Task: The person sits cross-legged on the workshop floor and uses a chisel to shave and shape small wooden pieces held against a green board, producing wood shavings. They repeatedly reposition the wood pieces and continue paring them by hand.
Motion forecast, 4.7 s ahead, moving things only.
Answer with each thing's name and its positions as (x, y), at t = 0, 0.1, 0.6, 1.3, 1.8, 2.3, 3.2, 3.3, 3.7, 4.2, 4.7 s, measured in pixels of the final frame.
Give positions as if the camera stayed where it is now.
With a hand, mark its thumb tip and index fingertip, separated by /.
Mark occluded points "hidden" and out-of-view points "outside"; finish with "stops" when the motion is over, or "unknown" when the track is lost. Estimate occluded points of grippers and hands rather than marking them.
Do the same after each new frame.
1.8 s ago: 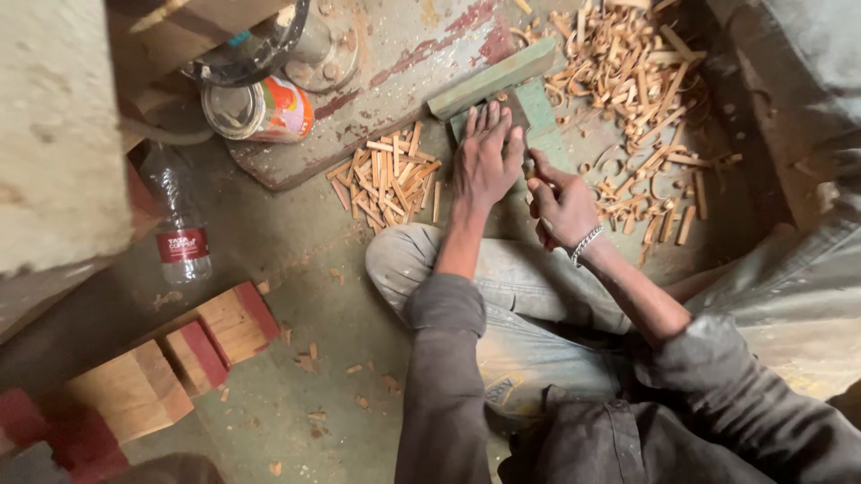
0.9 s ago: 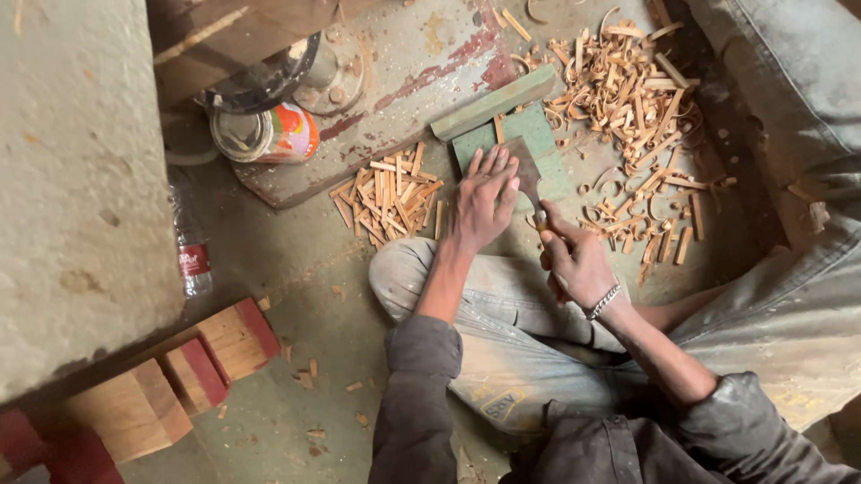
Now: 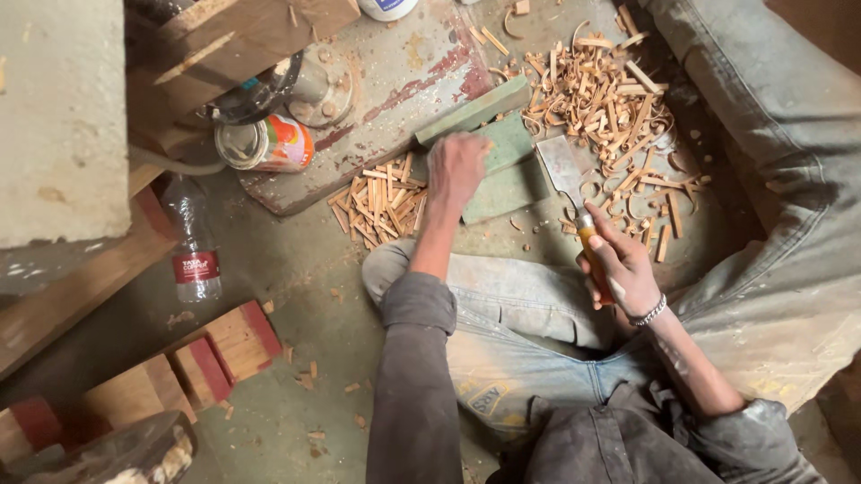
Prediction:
wide chisel with orange handle: (581, 215) (578, 216) (526, 213) (512, 200) (536, 208) (522, 213) (565, 208) (565, 204) (565, 203) (551, 213) (544, 216)
small wooden strip: (486, 145) (481, 146) (477, 141) (477, 141) (477, 141) (477, 141) (472, 138) (472, 137) (449, 170) (442, 183) hidden
left hand: (480, 147)/(485, 145) (476, 143)/(478, 141) (466, 142)/(468, 137) (497, 175)/(486, 147) (484, 188)/(477, 162) (505, 189)/(499, 166) (479, 144)/(465, 139) (476, 144)/(466, 140) (449, 164)/(443, 161) (432, 189)/(433, 186) (482, 229)/(466, 207)
right hand: (593, 240)/(586, 206) (590, 239)/(583, 206) (537, 234)/(527, 202) (520, 214)/(513, 186) (547, 226)/(536, 198) (532, 233)/(522, 205) (576, 228)/(570, 198) (574, 226)/(568, 195) (573, 226)/(570, 191) (558, 235)/(552, 203) (547, 244)/(546, 203)

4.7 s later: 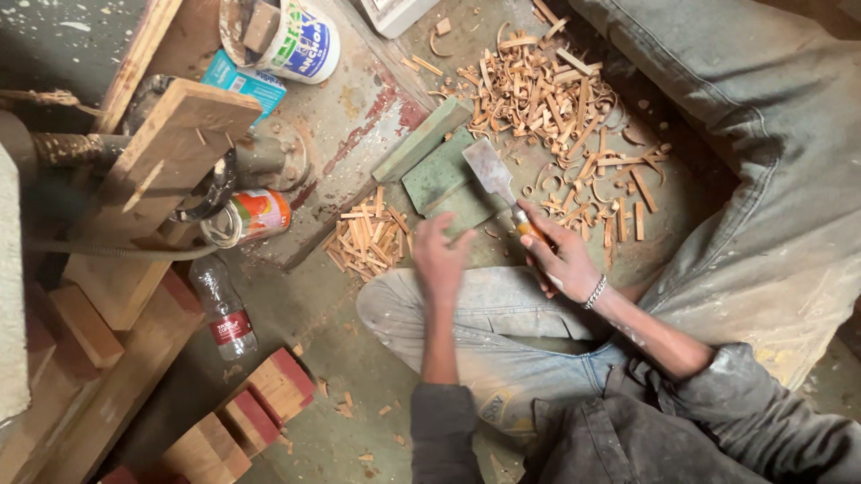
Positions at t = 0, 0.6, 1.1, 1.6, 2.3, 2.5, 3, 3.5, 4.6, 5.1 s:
wide chisel with orange handle: (518, 215) (531, 199) (600, 167) (622, 162) (606, 163) (610, 160) (530, 214) (516, 222) (502, 199) (518, 183)
small wooden strip: hidden hidden hidden hidden (457, 138) (467, 135) (448, 156) stops
left hand: (471, 237)/(450, 220) (489, 217)/(459, 189) (538, 135)/(531, 120) (534, 144)/(531, 140) (465, 153)/(463, 153) (473, 154)/(467, 150) (447, 151)/(447, 159) (478, 199)/(470, 186) (474, 175)/(458, 154) (443, 165)/(440, 159)
right hand: (526, 243)/(519, 202) (534, 228)/(535, 186) (590, 194)/(618, 149) (606, 189)/(639, 146) (594, 191)/(619, 145) (598, 188)/(625, 143) (543, 242)/(534, 203) (529, 246)/(514, 210) (502, 213)/(492, 186) (526, 199)/(521, 170)

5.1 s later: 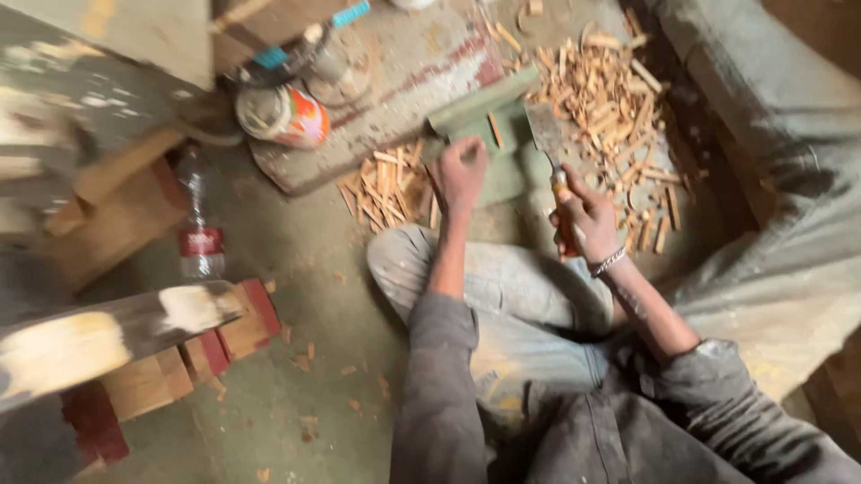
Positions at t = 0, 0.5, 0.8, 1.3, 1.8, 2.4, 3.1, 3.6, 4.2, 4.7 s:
wide chisel with orange handle: (557, 175) (563, 207) (553, 210) (532, 214) (533, 212) (519, 181) (547, 204) (520, 214) (518, 211) (555, 196)
small wooden strip: (495, 130) (489, 128) (490, 135) (493, 131) (493, 131) (474, 146) (454, 162) hidden hidden hidden
left hand: (485, 141)/(482, 136) (495, 136)/(490, 135) (490, 130)/(487, 135) (510, 166)/(504, 156) (519, 175)/(505, 151) (513, 145)/(497, 125) (452, 170)/(453, 163) (560, 132)/(563, 113) (611, 107)/(612, 93) (478, 143)/(470, 141)
right hand: (563, 191)/(562, 165) (567, 229)/(565, 197) (559, 233)/(556, 199) (538, 234)/(533, 201) (536, 228)/(535, 195) (523, 194)/(518, 168) (546, 230)/(552, 195) (524, 240)/(530, 205) (523, 241)/(518, 228) (553, 225)/(561, 186)

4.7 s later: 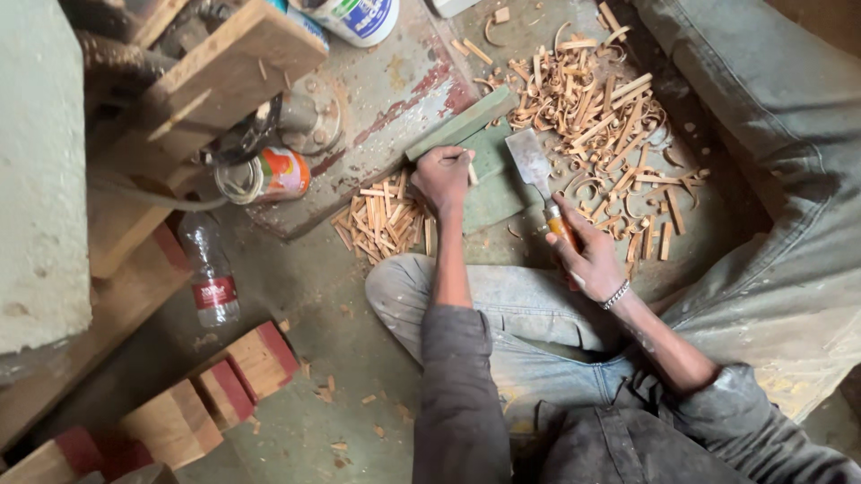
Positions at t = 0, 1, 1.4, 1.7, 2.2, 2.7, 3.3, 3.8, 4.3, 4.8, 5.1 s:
wide chisel with orange handle: (550, 207) (548, 229) (536, 234) (532, 229) (531, 224) (523, 209) (503, 191) (496, 185) (519, 218) (540, 214) (531, 217)
left hand: (467, 156)/(459, 154) (469, 161)/(465, 155) (494, 197)/(490, 187) (495, 196)/(486, 183) (498, 190)/(486, 176) (492, 171)/(483, 158) (479, 161)/(474, 148) (479, 168)/(473, 151) (455, 188)/(451, 175) (473, 161)/(464, 147) (416, 207)/(396, 193)
right hand: (551, 238)/(555, 196) (557, 258)/(554, 218) (544, 256)/(536, 220) (539, 250)/(531, 213) (534, 240)/(525, 214) (523, 226)/(516, 199) (502, 207)/(502, 189) (504, 201)/(499, 179) (531, 242)/(528, 212) (548, 242)/(549, 204) (537, 242)/(536, 204)

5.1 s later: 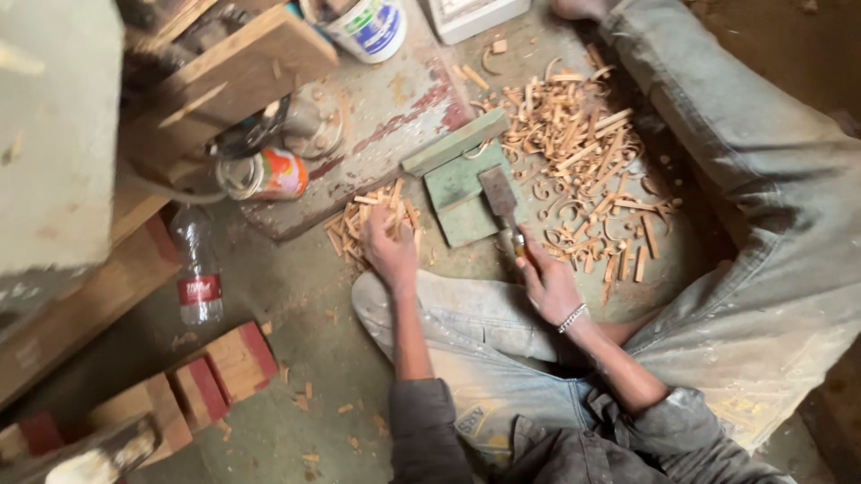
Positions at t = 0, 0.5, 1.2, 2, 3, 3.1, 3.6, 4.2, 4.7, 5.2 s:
wide chisel with orange handle: (517, 235) (513, 231) (504, 233) (553, 212) (523, 247) (520, 247) (518, 245) (511, 234) (495, 209) (495, 204)
small wooden strip: hidden hidden (508, 151) (478, 154) (444, 173) stops
left hand: (407, 219)/(389, 204) (602, 126)/(619, 90) (502, 161)/(494, 145) (483, 154)/(478, 146) (477, 202)/(475, 194) (483, 210)/(481, 200) (495, 217)/(491, 202) (490, 210)/(486, 187) (482, 185)/(476, 165) (476, 186)/(468, 164)
right hand: (520, 260)/(522, 223) (519, 202)/(520, 162) (512, 264)/(524, 226) (547, 245)/(564, 212) (536, 285)/(537, 246) (532, 285)/(533, 245) (533, 280)/(530, 246) (520, 264)/(520, 229) (501, 234)/(501, 208) (503, 228)/(505, 202)

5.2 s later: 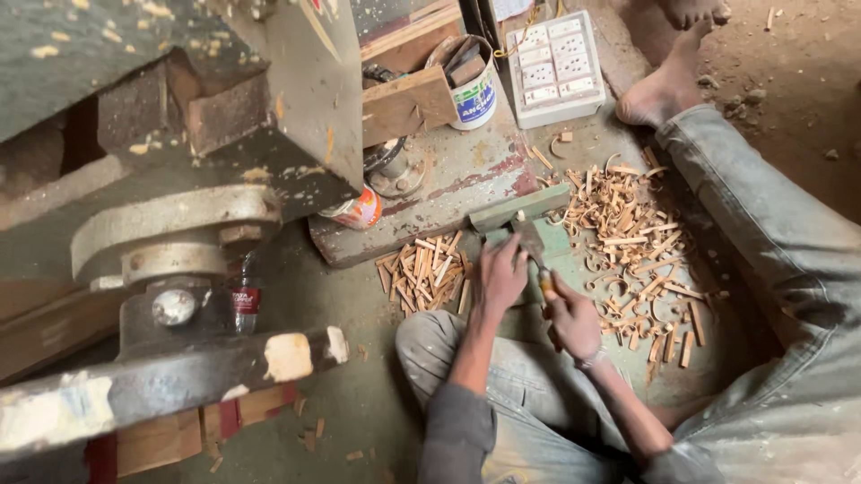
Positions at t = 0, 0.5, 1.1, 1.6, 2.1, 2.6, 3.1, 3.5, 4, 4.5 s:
wide chisel with orange handle: (542, 272) (602, 303) (606, 304) (590, 311) (573, 319) (574, 318) (572, 310) (563, 295) (587, 280) (593, 312)
small wooden strip: (521, 216) (521, 216) (525, 225) (526, 238) (528, 235) (528, 235) (528, 235) (528, 235) (528, 235) hidden
left hand: (529, 252)/(523, 231) (553, 303)/(531, 243) (528, 237)/(520, 240) (520, 234)/(517, 243) (535, 277)/(533, 265) (535, 279)/(534, 263) (540, 276)/(534, 258) (533, 260)/(529, 243) (514, 248)/(520, 227) (525, 237)/(523, 237)
right hand: (548, 296)/(551, 272) (608, 335)/(614, 303) (610, 337)/(618, 305) (598, 348)/(605, 315) (583, 351)/(585, 315) (585, 350)/(583, 310) (583, 342)/(582, 303) (573, 325)/(571, 296) (598, 311)/(596, 286) (603, 341)/(604, 314)

